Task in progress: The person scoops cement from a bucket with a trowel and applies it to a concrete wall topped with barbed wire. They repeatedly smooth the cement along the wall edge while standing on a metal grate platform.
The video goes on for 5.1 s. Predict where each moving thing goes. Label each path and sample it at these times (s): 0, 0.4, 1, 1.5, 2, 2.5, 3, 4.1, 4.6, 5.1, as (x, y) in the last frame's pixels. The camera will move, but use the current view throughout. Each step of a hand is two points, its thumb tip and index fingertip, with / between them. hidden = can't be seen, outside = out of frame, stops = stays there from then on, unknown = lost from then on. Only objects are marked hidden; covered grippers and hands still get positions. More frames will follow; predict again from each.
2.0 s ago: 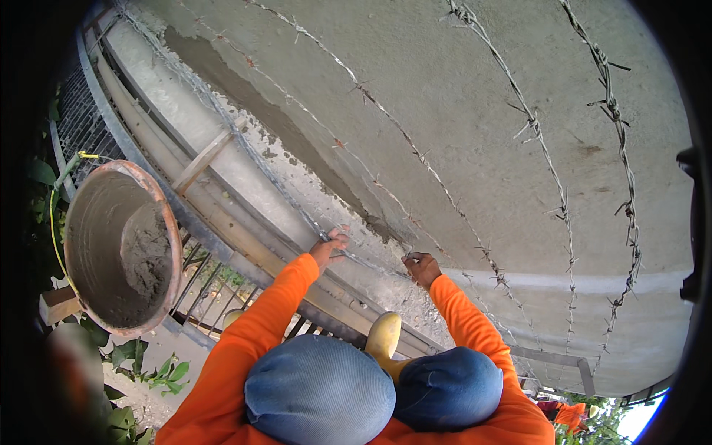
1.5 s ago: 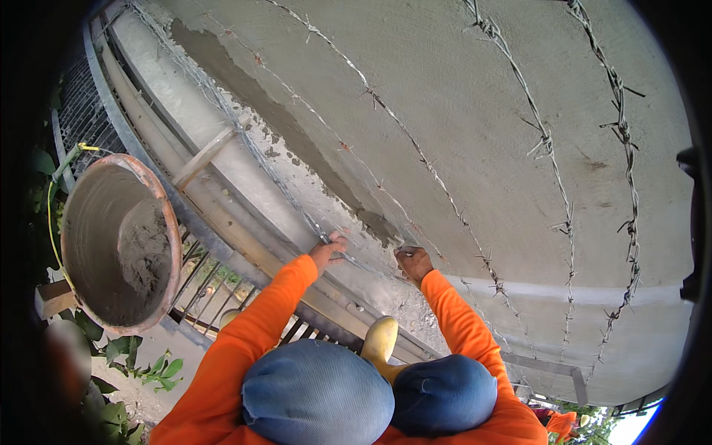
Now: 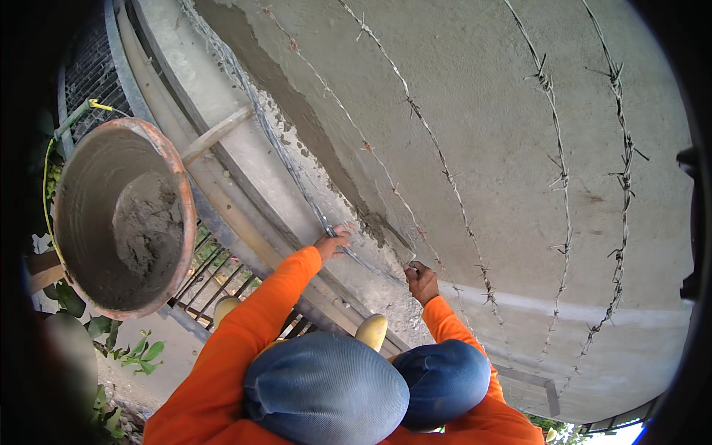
metal trowel with wooden handle: (400, 247) (388, 245) (377, 221) (382, 229) (366, 226) (377, 228) (369, 213) (406, 259) (385, 228) (369, 210)
right hand: (405, 268)/(407, 268) (395, 265)/(403, 264) (389, 239)/(396, 239) (384, 241)/(388, 243) (382, 250)/(385, 248) (384, 246)/(388, 245) (378, 235)/(383, 233) (410, 272)/(412, 271) (390, 246)/(393, 244) (374, 231)/(378, 231)

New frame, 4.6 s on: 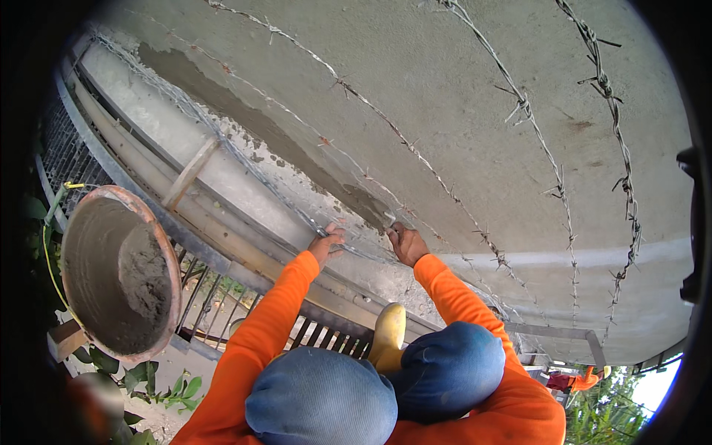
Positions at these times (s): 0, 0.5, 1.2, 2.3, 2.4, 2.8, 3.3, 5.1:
metal trowel with wooden handle: (379, 215) (358, 201) (380, 225) (399, 283) (390, 284) (342, 265) (437, 265) (210, 272)
orange cement bucket with yellow handle: (120, 273) (120, 273) (120, 273) (120, 273) (120, 273) (120, 273) (120, 273) (173, 257)
bundle of loose gray wires: (278, 197) (278, 196) (282, 200) (300, 194) (298, 187) stops
left hand: (340, 240)/(343, 222) (340, 238)/(342, 222) (340, 240)/(342, 223) (335, 225)/(327, 215) (324, 239)/(315, 230) (44, 307)/(42, 291) (51, 322)/(41, 316) (121, 234)/(115, 195)
right hand: (389, 232)/(392, 229) (368, 221)/(373, 220) (386, 235)/(390, 235) (410, 312)/(420, 308) (400, 315)/(409, 311) (373, 296)/(376, 281) (446, 289)/(450, 281) (273, 282)/(265, 274)

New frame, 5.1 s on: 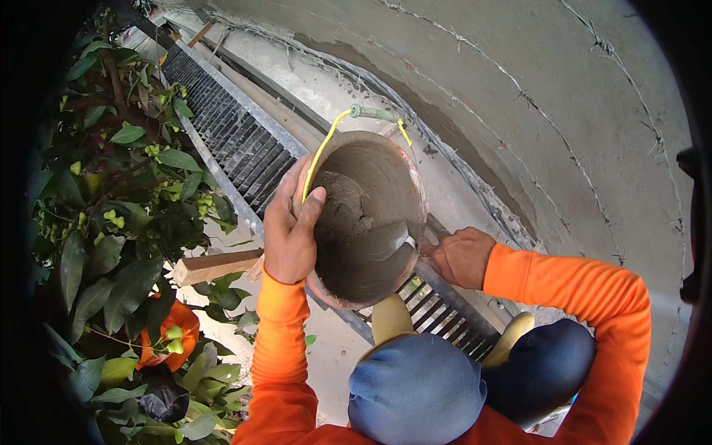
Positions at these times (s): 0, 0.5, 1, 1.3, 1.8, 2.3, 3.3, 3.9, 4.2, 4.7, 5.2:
metal trowel with wooden handle: (385, 241) (374, 258) (442, 251) (521, 288) (562, 314) (564, 304) (560, 282) (563, 272) (558, 275) (572, 286) (571, 283)
orange cement bucket with yellow handle: (362, 220) (366, 213) (275, 217) (308, 216) stops
bundle of loose gray wires: (467, 176) (467, 176) (467, 176) (467, 176) (465, 206) (460, 221) (465, 221) stops
left hand: (322, 190)/(314, 157) (330, 174)/(324, 147) (210, 199)/(214, 185) (340, 217)/(341, 190) (519, 237)/(516, 227) (510, 256)/(509, 250) (516, 258)/(517, 249) stops
right hand: (443, 262)/(435, 254) (429, 260)/(412, 246) (468, 285)/(472, 263) (526, 318)/(534, 306) (556, 345)/(563, 338) (556, 336)/(561, 332) (562, 306)/(563, 298) (566, 298)/(564, 294) (564, 295)/(565, 293) (580, 307)/(580, 309) (575, 304)/(578, 303)

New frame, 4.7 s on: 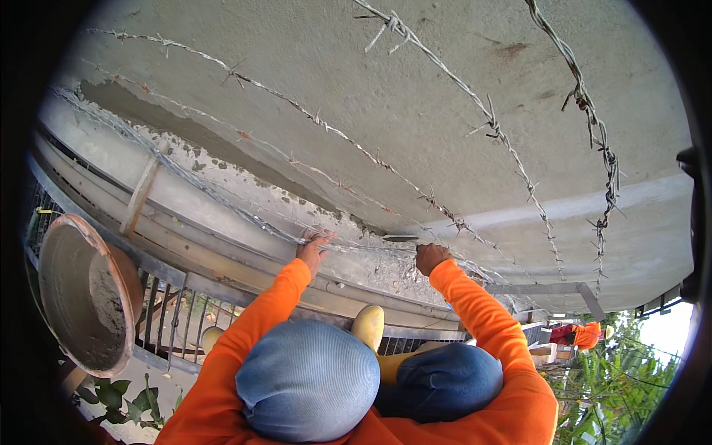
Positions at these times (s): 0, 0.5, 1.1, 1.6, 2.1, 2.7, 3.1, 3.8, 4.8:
metal trowel with wooden handle: (403, 238) (400, 236) (394, 235) (390, 231) (386, 235) (398, 234) (394, 238) (403, 239) (392, 233)
right hand: (421, 254)/(423, 255) (414, 253)/(418, 250) (411, 251)/(415, 251) (403, 245)/(408, 244) (401, 250)/(405, 247) (413, 250)/(415, 250) (406, 253)/(411, 249) (421, 256)/(426, 256) (403, 250)/(407, 247)

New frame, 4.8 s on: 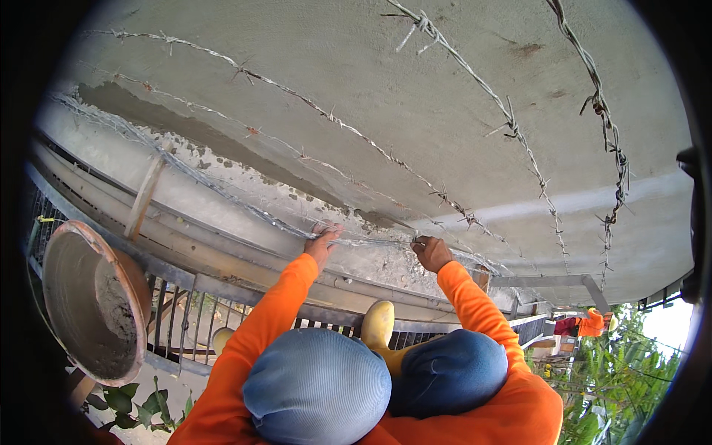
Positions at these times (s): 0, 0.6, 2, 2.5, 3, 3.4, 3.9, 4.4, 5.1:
metal trowel with wooden handle: (400, 228) (88, 311) (374, 241) (392, 234) (390, 229) (376, 219) (371, 221) (379, 225) (394, 229)
right hand: (412, 244)/(415, 241) (98, 265)/(87, 258) (393, 273)/(397, 260) (404, 247)/(408, 244) (403, 240)/(405, 236) (393, 233)/(397, 229) (385, 234)/(390, 230) (396, 240)/(399, 235) (410, 244)/(415, 239)

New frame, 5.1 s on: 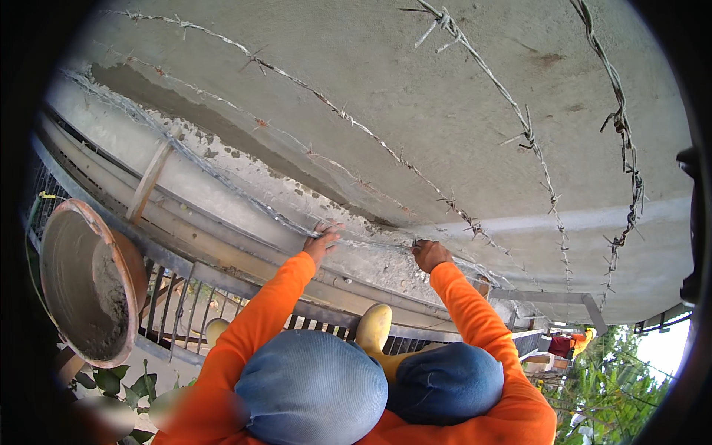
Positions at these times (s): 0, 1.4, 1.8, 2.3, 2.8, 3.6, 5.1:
metal trowel with wooden handle: (398, 233) (388, 225) (410, 234) (218, 237) (110, 305) (332, 259) (388, 234)
bundle of loose gray wires: (273, 215) (274, 212) (273, 214) (226, 157) (220, 137) (264, 206) (272, 213)
left hand: (336, 237)/(334, 224) (337, 237)/(335, 223) (336, 235)/(335, 221) (349, 223)/(346, 213) (355, 219)/(352, 209) (333, 236)/(332, 228) (335, 237)/(334, 225)
right hand: (413, 249)/(418, 244) (399, 237)/(403, 235) (422, 248)/(426, 247) (284, 235)/(276, 216) (105, 262)/(105, 268) (362, 279)/(360, 263) (402, 244)/(405, 241)

